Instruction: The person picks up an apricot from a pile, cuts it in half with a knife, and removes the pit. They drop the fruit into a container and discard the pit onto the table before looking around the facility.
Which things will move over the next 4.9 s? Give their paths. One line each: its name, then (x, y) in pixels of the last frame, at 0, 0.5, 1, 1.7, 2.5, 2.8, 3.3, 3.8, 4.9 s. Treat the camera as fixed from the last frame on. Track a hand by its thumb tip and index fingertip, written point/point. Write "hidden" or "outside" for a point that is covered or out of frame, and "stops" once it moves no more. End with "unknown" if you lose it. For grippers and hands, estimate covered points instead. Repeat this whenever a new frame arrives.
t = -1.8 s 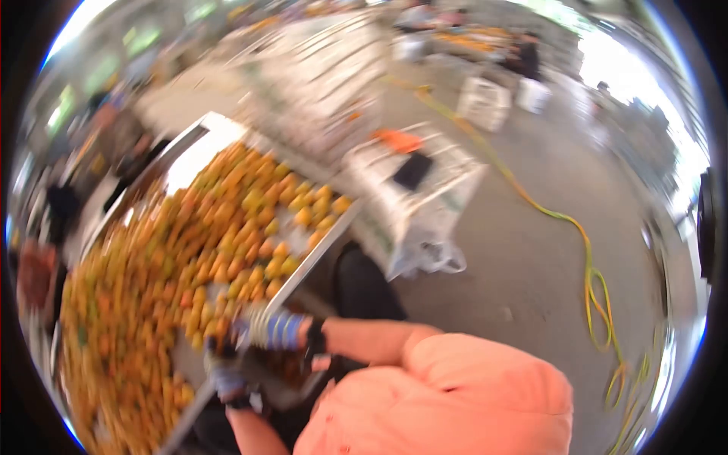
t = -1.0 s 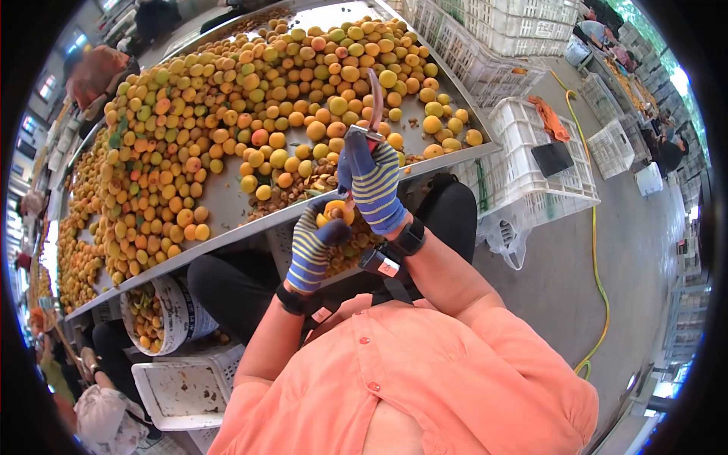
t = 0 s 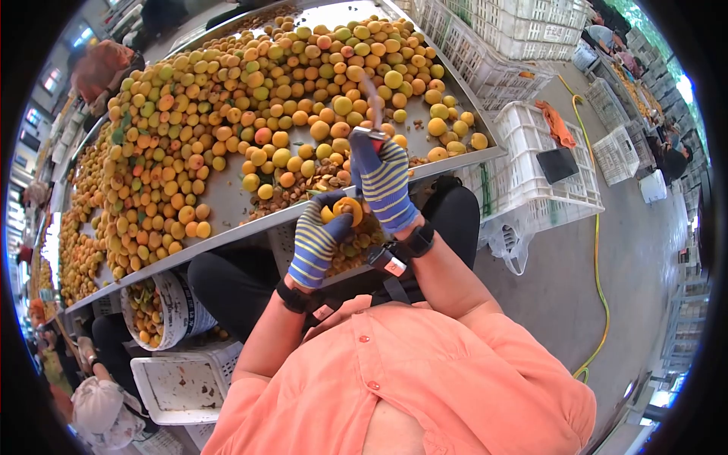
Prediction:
curved knife with red handle: (375, 129) (364, 171) (395, 145) (380, 140) (371, 128) (377, 129) (385, 137) (351, 153) (326, 196)
orange apricot: (345, 212) (339, 202) (341, 229) (342, 224) (315, 211) (332, 211) (341, 217) (321, 221) (307, 229)
left hand: (350, 216)/(343, 197) (338, 212)/(326, 192) (327, 213)/(341, 212) (329, 205)/(339, 210) (300, 199)/(310, 197) (320, 205)/(324, 201) (326, 201)/(336, 199) (298, 206)/(319, 206) (303, 205)/(316, 202)
right hand: (352, 142)/(347, 148) (352, 184)/(351, 186) (367, 148)/(363, 168) (358, 142)/(360, 168) (352, 126)/(351, 150) (352, 131)/(346, 156) (364, 133)/(367, 161) (336, 149)/(339, 169) (314, 212)/(319, 195)

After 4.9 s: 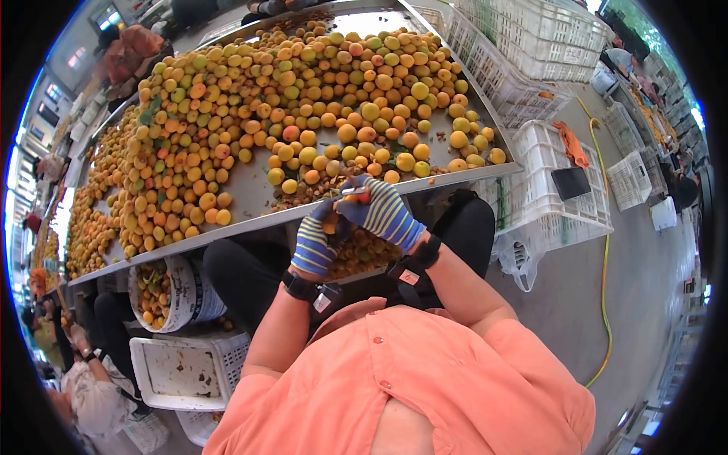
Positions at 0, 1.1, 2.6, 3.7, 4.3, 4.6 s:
curved knife with red handle: (353, 192) (353, 206) (351, 210) (341, 216) (341, 218) (342, 223)
yellow apricot: (275, 176) (275, 176) (329, 200) (323, 205) (321, 209) (324, 214)
left hand: (328, 200)/(341, 198) (310, 233)/(324, 233) (317, 202)/(328, 180) (313, 196)/(341, 198) (321, 202)/(338, 200) (306, 202)/(339, 201)
right hand: (340, 206)/(345, 191) (353, 220)/(360, 210) (350, 226)/(360, 223) (342, 226)/(347, 206) (343, 230)/(348, 217) (341, 234)/(351, 224)

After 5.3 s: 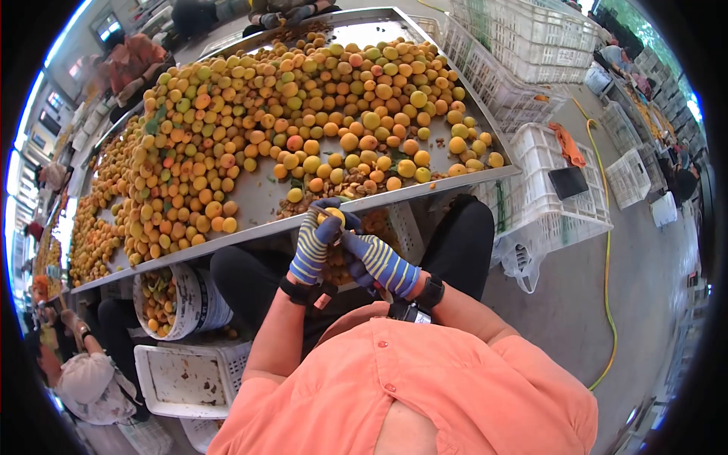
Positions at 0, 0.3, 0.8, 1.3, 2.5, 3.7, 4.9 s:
curved knife with red handle: (345, 230) (348, 222) (371, 206) (366, 209) (400, 170) (416, 160) (354, 191)
yellow apricot: (331, 218) (328, 217) (329, 217) (339, 220) (375, 248) (375, 240) (346, 251)
left hand: (336, 216)/(339, 203) (343, 220)/(315, 184) (333, 215)/(327, 203) (323, 211)/(332, 204) (363, 223)/(375, 225) (356, 217)/(374, 225) (332, 223)/(349, 234)
right hand: (344, 240)/(342, 253) (351, 237)/(361, 236) (369, 216)/(364, 231) (355, 225)/(361, 221) (368, 170)/(367, 188) (392, 160)/(392, 184) (348, 199)/(358, 190)

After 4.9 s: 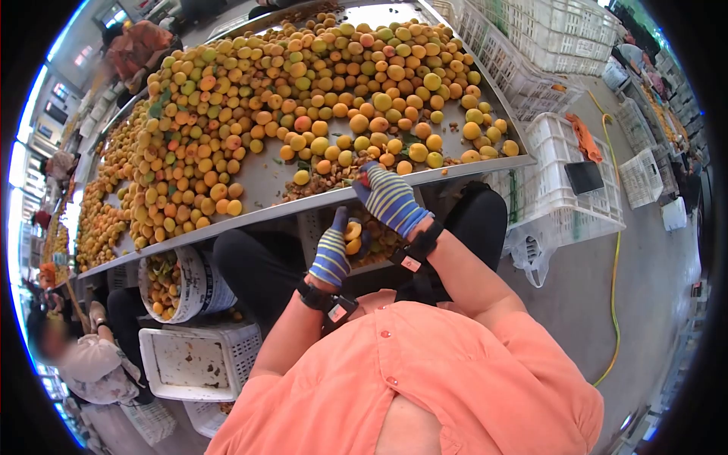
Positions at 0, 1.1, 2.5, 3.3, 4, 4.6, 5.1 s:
curved knife with red handle: (362, 175) (385, 172) (367, 199) (363, 206) (361, 210) (357, 211) (356, 213)
yellow-orange apricot: (297, 142) (317, 146) (351, 188) (344, 193) (339, 196) stops
left hand: (338, 208)/(356, 219) (317, 146)/(314, 136) (328, 180)/(354, 174) (330, 182)/(361, 181) (339, 195)/(353, 187) (340, 195)/(348, 188) (343, 202)/(340, 183)
right hand: (356, 183)/(366, 173) (384, 183)/(391, 181) (367, 211)/(376, 206) (365, 219)/(373, 207) (361, 222)/(370, 211) (357, 223)/(367, 217) (354, 226)/(353, 231)

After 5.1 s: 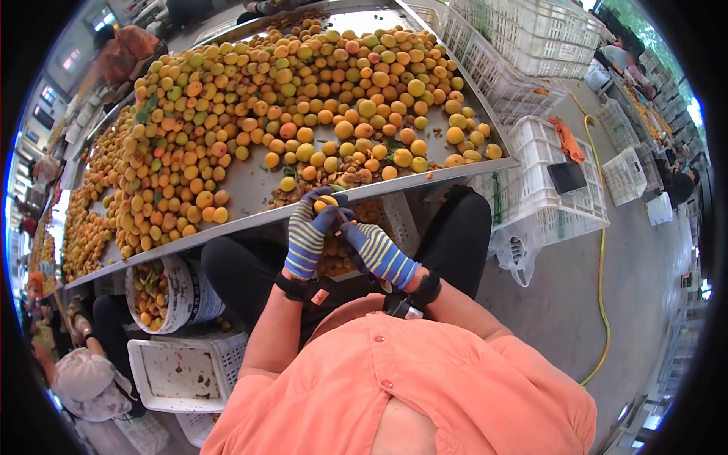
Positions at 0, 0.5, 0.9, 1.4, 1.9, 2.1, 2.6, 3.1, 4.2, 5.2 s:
curved knife with red handle: (344, 218) (348, 216) (370, 196) (363, 210) (348, 199) (353, 202) (360, 192) (344, 215) (394, 158) (387, 143)
yellow-orange apricot: (325, 205) (324, 204) (337, 202) (339, 207) (341, 211) (347, 210) (343, 212) (325, 205) (371, 232) (338, 215)
left hand: (331, 208)/(328, 188) (340, 214)/(311, 175) (340, 207)/(331, 192) (348, 210)/(363, 217) (330, 201)/(351, 203) (330, 203)/(352, 210) (341, 214)/(344, 210) (308, 201)/(332, 193) (356, 203)/(379, 224) (321, 202)/(349, 209)
right hand: (343, 231)/(341, 236) (341, 237)/(346, 231) (366, 207)/(368, 206) (354, 216)/(363, 212) (340, 211)/(349, 202) (339, 223)/(350, 198) (349, 202)/(345, 205) (333, 230)/(342, 201) (373, 159)/(363, 171) (382, 137)/(380, 163)

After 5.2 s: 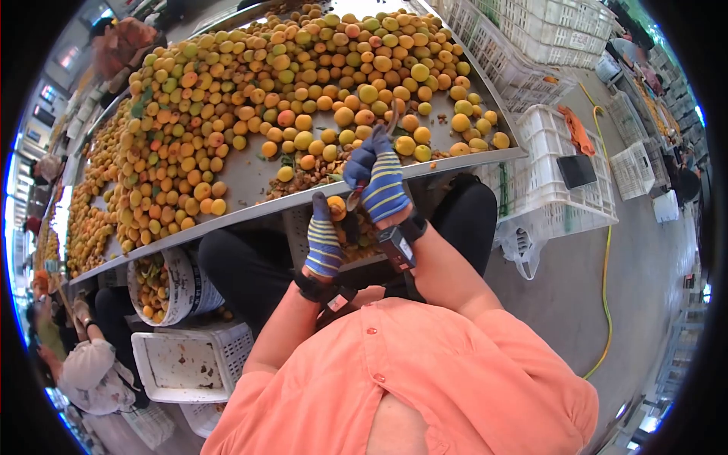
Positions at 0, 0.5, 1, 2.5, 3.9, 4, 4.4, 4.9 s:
curved knife with red handle: (387, 132) (391, 133) (398, 139) (405, 137) (384, 157) (396, 146) (398, 151) (353, 190)
yellow-orange apricot: (336, 208) (355, 211) (358, 211) (364, 225) (362, 227) (362, 221) (354, 214) (339, 212)
left hand: (317, 195)/(347, 201) (340, 196)/(358, 203) (344, 194)/(360, 204) (342, 196)/(373, 196) (347, 196)/(364, 204) (342, 197)/(364, 208) (332, 194)/(355, 199) (313, 182)/(358, 192)
right hand: (382, 125)/(379, 154) (373, 134)/(364, 159) (379, 140)/(368, 163) (394, 131)/(387, 161) (360, 156)/(354, 160) (378, 145)/(367, 162) (390, 147)/(385, 171) (343, 213)/(350, 199)

